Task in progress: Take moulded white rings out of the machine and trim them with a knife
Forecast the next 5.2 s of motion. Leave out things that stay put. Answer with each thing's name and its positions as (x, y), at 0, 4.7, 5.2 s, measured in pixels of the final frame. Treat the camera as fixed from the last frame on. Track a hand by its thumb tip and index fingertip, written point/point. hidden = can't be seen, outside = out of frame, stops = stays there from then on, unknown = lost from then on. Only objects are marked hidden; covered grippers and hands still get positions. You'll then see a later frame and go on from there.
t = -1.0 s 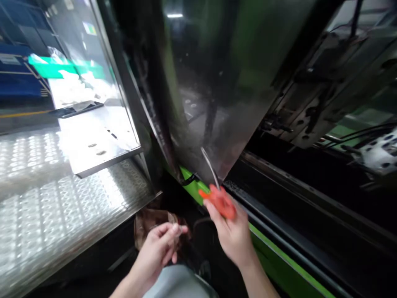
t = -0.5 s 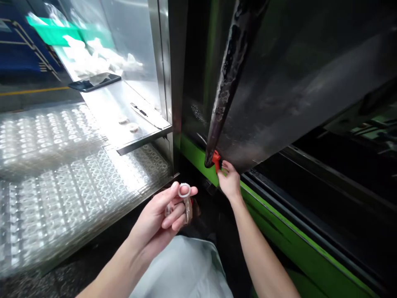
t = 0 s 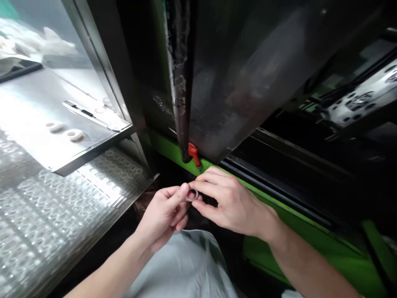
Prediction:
right hand: (196, 197)/(187, 193) (312, 77)/(330, 50) (328, 76)/(342, 51)

